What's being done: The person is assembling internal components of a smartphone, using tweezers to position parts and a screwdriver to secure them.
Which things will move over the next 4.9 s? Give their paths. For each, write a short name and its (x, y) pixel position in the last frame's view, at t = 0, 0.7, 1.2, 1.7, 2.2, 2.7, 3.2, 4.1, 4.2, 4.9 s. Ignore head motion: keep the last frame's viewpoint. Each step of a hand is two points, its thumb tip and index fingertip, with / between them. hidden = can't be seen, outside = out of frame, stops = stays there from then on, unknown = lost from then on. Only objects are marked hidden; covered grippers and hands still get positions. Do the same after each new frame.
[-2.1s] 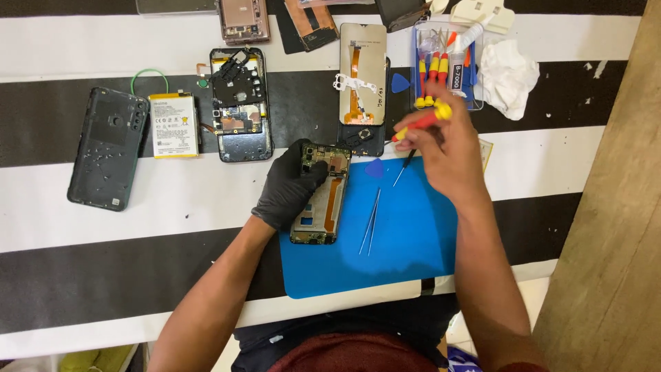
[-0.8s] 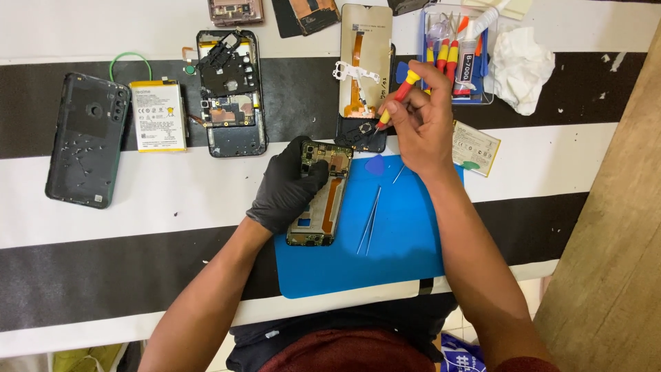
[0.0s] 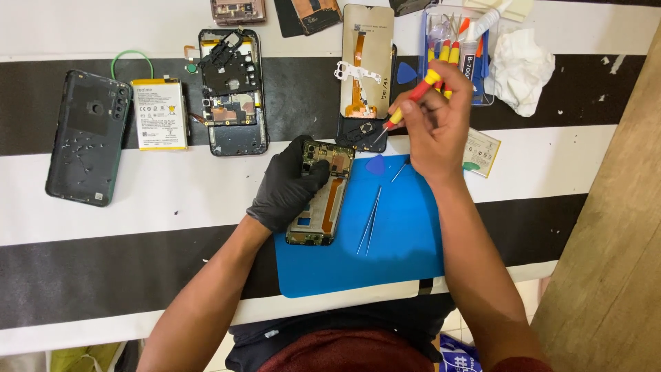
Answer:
open phone chassis with orange flex cable: (320, 193) (333, 219) (332, 209) (334, 212) (333, 211) (316, 192) (311, 187) stops
red and yellow screwdriver: (406, 105) (431, 131) (432, 132) (438, 131) (440, 130) (430, 114) (401, 128) stops
left hand: (329, 160)/(325, 156) (342, 177)/(338, 172) (337, 170)/(335, 167) (340, 173)/(337, 170) (338, 171)/(334, 169) (317, 154)/(311, 149) (316, 150)/(304, 134) (303, 150)/(317, 143) stops
right hand: (404, 102)/(429, 71) (439, 134)/(480, 95) (441, 132)/(481, 96) (448, 131)/(486, 95) (452, 129)/(491, 93) (434, 111)/(472, 87) (399, 132)/(422, 103) stops

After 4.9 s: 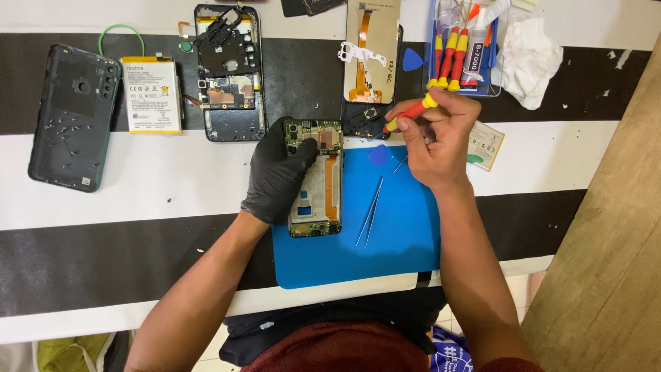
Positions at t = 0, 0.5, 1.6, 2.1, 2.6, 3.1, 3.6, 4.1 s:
red and yellow screwdriver: (404, 117) (407, 118) (495, 91) (510, 87) (530, 90) (546, 91) (553, 92) (533, 90)
right hand: (406, 118)/(432, 92) (411, 120)/(438, 92) (507, 80)/(549, 70) (528, 77)/(565, 66) (551, 81)/(589, 71) (571, 83)/(607, 75) (577, 84)/(620, 78) (555, 81)/(601, 69)

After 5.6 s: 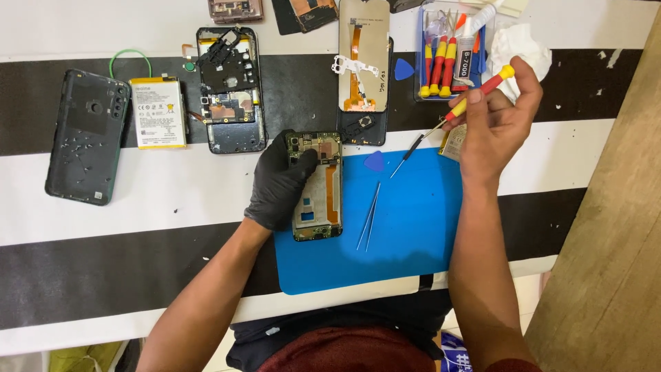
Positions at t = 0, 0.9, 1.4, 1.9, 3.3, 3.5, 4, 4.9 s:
red and yellow screwdriver: (469, 102) (413, 133) (392, 138) (389, 139) (384, 139) (389, 141) (433, 140) (405, 199)
metal tweezers: (369, 217) (369, 217) (369, 217) (369, 217) (369, 217) (369, 217) (369, 217) (384, 190)
right hand: (474, 90)/(512, 65) (415, 132)/(453, 109) (392, 140)/(425, 114) (390, 144)/(431, 108) (389, 140)/(424, 106) (401, 138)/(441, 106) (426, 136)/(446, 96) (378, 191)/(386, 204)

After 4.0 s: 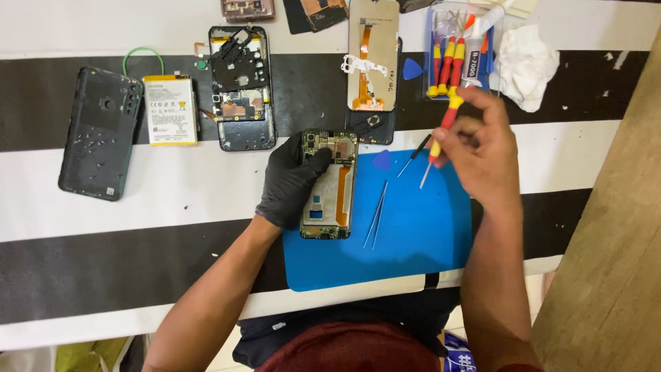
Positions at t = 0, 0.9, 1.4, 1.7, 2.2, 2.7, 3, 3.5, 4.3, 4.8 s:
open phone chassis with orange flex cable: (328, 185) (326, 185) (328, 184) (328, 183) (328, 184) (328, 187) (334, 207) (337, 220) stops
red and yellow screwdriver: (440, 138) (411, 199) stops
metal tweezers: (377, 214) (390, 188) (408, 19) (395, 26) (390, 30) (418, 27) (428, 73) (400, 125) (387, 134) (381, 135)
silver-white metal bracket: (365, 65) (365, 65) (365, 65) (358, 65) (358, 67) (378, 61) (386, 121) (365, 171) (361, 175) (360, 175)
left hand: (330, 153)/(327, 152) (332, 151)/(330, 151) (329, 149)/(329, 148) (329, 149)/(330, 146) (329, 150)/(330, 145) (332, 152)/(331, 151) (350, 178)/(347, 174) (355, 184)/(356, 177) (357, 188)/(357, 185) (363, 189)/(355, 168)
right hand: (433, 134)/(453, 96) (385, 189)/(393, 202) (396, 27)/(403, 42) (384, 34)/(394, 48) (378, 39)/(393, 53) (404, 30)/(417, 50) (409, 84)/(428, 104) (383, 135)/(398, 149) (375, 147)/(384, 155) (373, 148)/(382, 161)

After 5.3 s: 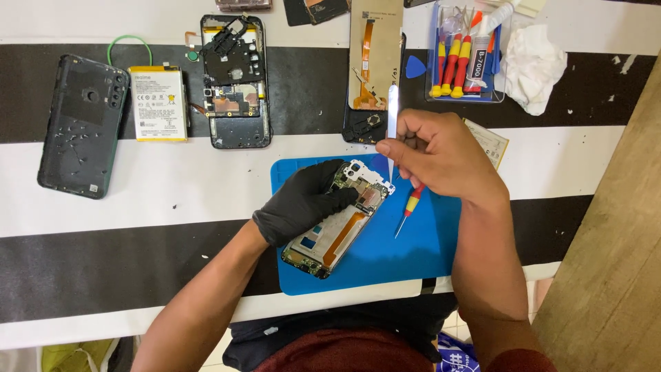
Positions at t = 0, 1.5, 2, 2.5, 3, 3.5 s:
metal tweezers: (391, 132) (384, 118) (374, 129) stops
left hand: (363, 196)/(351, 159) (367, 194)/(350, 153) (364, 198)/(354, 162) (363, 200)/(356, 169) (363, 199)/(355, 166) (359, 195)/(352, 191)
right hand: (383, 147)/(391, 159) (371, 129)/(383, 144) (364, 141)/(370, 151) (360, 144)/(363, 149) (360, 142)/(364, 147) (359, 145)/(372, 150)

